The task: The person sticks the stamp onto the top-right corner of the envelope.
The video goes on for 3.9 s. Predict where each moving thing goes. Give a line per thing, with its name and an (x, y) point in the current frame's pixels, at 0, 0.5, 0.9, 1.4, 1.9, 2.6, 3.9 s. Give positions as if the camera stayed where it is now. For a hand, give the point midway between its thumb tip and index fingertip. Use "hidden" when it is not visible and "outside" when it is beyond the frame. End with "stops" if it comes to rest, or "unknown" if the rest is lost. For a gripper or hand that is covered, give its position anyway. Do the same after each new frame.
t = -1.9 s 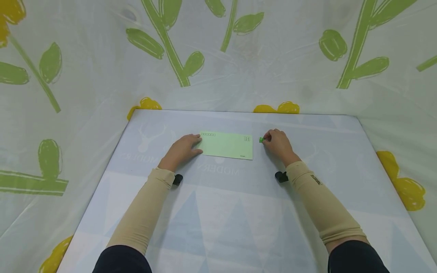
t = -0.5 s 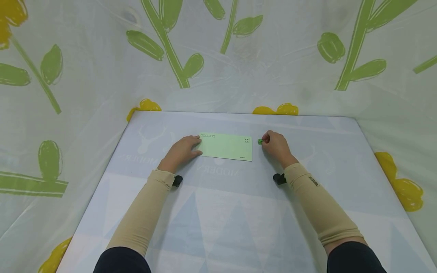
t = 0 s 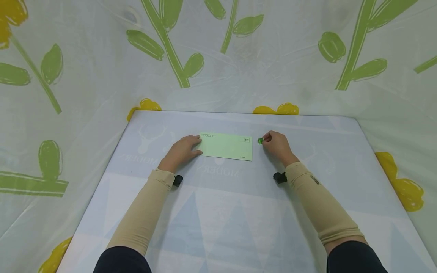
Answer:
small green stamp: (261, 141) (261, 140) (263, 137) (263, 137) (261, 138) (255, 137) (241, 138)
right hand: (264, 141) (264, 141) (266, 139) (265, 137) (264, 136) (257, 136) (243, 137)

